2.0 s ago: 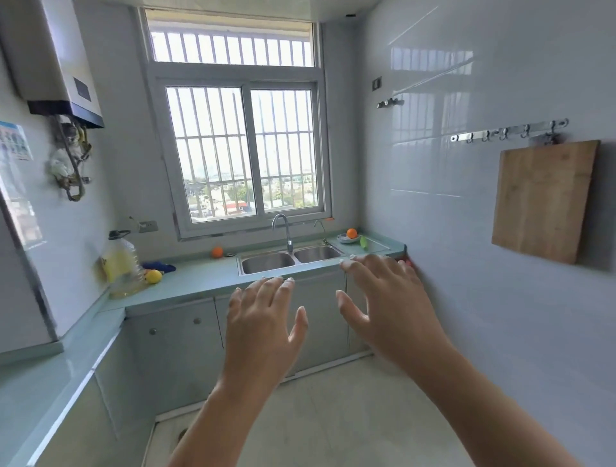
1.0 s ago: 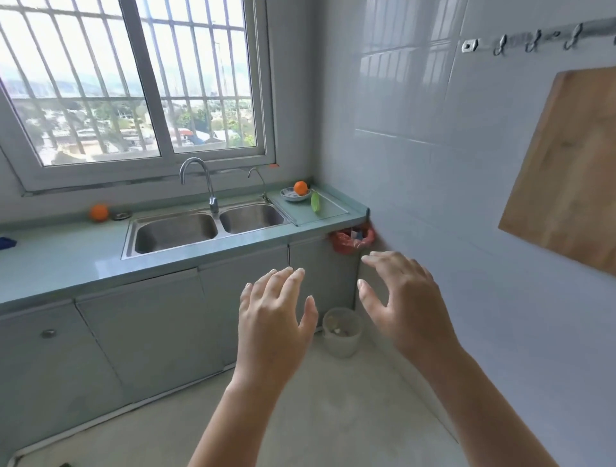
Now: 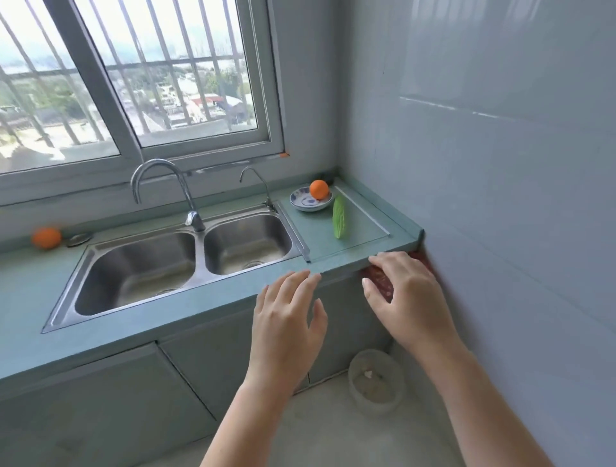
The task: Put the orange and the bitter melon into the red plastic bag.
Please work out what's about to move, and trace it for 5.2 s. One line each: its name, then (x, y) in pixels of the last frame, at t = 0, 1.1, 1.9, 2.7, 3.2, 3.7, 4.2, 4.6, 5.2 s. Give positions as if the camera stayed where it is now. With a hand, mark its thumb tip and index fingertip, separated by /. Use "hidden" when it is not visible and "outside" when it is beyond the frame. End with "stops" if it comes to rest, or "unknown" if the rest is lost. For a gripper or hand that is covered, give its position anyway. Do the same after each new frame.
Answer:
orange: (319, 190) (319, 190) (319, 190) (319, 185) (299, 178) (257, 186) (188, 221) (137, 251) (65, 362)
green bitter melon: (339, 217) (339, 217) (339, 217) (340, 218) (329, 193) (293, 190) (236, 213) (200, 234) (145, 304)
left hand: (316, 301)/(317, 278) (283, 204)/(285, 197) (317, 187)/(316, 180) (325, 189)/(317, 178) (305, 182)/(296, 169) (268, 193)/(251, 177) (204, 223)/(177, 214) (159, 239)/(114, 247) (94, 340)/(19, 375)
right hand: (367, 277)/(371, 262) (312, 203)/(318, 198) (332, 201)/(339, 196) (333, 205)/(339, 195) (321, 182)/(328, 169) (282, 185)/(281, 166) (218, 214)/(210, 186) (172, 239)/(150, 218) (113, 322)/(75, 300)

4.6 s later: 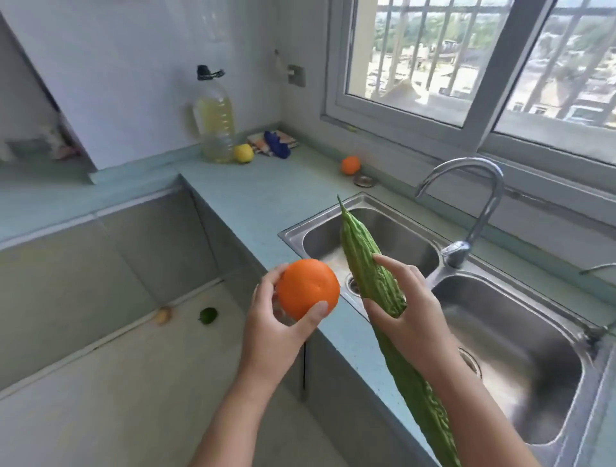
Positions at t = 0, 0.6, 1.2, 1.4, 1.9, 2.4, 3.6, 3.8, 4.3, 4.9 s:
orange: (307, 290) (148, 343) outside outside outside outside outside outside outside outside
green bitter melon: (397, 337) (249, 355) outside outside outside outside outside outside outside outside
left hand: (333, 306)/(295, 264) (162, 360)/(122, 320) outside outside outside outside outside outside outside outside
right hand: (364, 303)/(367, 257) (224, 334)/(207, 294) outside outside outside outside outside outside outside outside

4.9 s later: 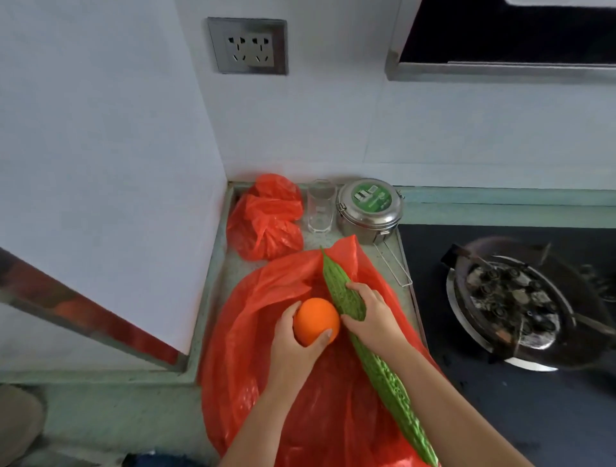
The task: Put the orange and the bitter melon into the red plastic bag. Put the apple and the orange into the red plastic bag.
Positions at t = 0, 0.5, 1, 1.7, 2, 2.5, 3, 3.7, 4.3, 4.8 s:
left hand: (335, 331)/(304, 300) (331, 330)/(299, 293) (328, 354)/(295, 315) outside/(597, 437) outside unknown
right hand: (342, 314)/(345, 280) (345, 312)/(351, 280) (365, 342)/(367, 304) outside outside unknown

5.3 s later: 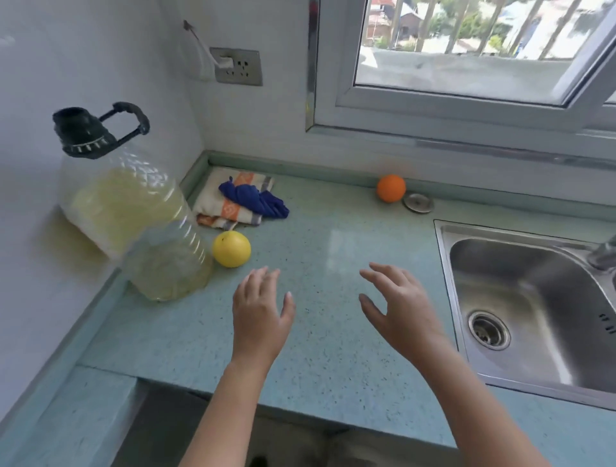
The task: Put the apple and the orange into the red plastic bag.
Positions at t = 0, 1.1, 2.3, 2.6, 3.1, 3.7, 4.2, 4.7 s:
yellow apple: (231, 248) (239, 236) (344, 203) (343, 201) (340, 199) (263, 295) outside hidden
orange: (391, 189) (391, 189) (387, 186) (387, 195) (383, 200) (301, 266) outside hidden
left hand: (287, 293)/(275, 275) (252, 257)/(236, 232) (352, 212)/(334, 195) (350, 211)/(330, 193) (349, 211)/(323, 185) (280, 296)/(235, 278) outside unknown
right hand: (362, 298)/(364, 274) (357, 216)/(356, 205) (377, 191)/(383, 174) (377, 198)/(384, 181) (373, 207)/(381, 180) (290, 283)/(288, 245) outside unknown

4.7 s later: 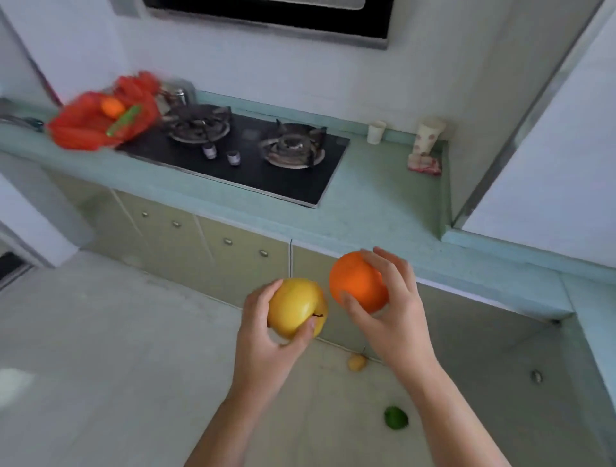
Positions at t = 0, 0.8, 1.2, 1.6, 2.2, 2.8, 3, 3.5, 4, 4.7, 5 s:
yellow apple: (296, 308) (154, 169) (111, 155) (20, 142) outside (43, 89) (62, 94) (91, 104) (94, 103) (86, 103) (86, 103)
orange: (359, 282) (187, 145) (141, 121) (48, 106) (13, 89) (81, 95) (93, 102) (103, 104) (105, 107) (97, 109) (97, 109)
left hand: (313, 320)/(283, 277) (172, 174)/(140, 153) (124, 156)/(96, 143) (29, 142)/(2, 132) outside (48, 89)/(44, 84) (67, 94)/(67, 91) (94, 112)/(93, 100) (97, 113)/(98, 101) (81, 90)/(91, 88) (79, 92)/(93, 91)
right hand: (338, 296)/(356, 252) (185, 167)/(187, 132) (141, 139)/(144, 113) (48, 119)/(53, 101) (11, 98)/(17, 82) (75, 100)/(84, 89) (85, 105)/(96, 96) (93, 104)/(106, 97) (96, 105)/(109, 96) (92, 100)/(103, 91) (88, 109)/(100, 100)

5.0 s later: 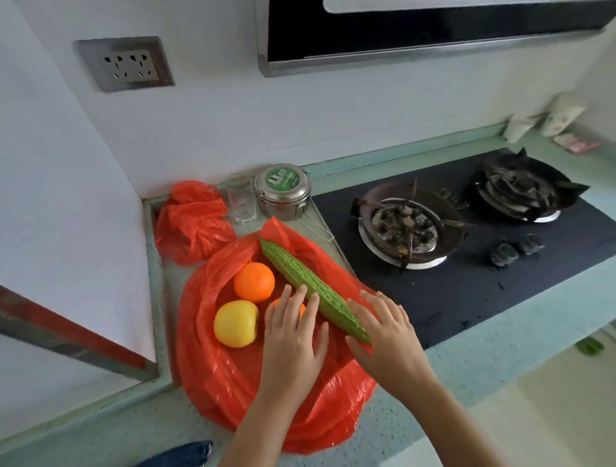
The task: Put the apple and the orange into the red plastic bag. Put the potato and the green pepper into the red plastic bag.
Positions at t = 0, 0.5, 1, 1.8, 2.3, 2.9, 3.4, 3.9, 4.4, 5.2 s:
left hand: (323, 319)/(314, 294) (456, 350)/(449, 320) outside outside outside outside outside (576, 319)/(565, 315) (551, 328)/(538, 324) (537, 334)/(530, 321)
right hand: (346, 334)/(347, 298) (477, 374)/(496, 337) outside outside outside outside outside (611, 320)/(607, 309) (585, 335)/(578, 323) (582, 343)/(578, 330)

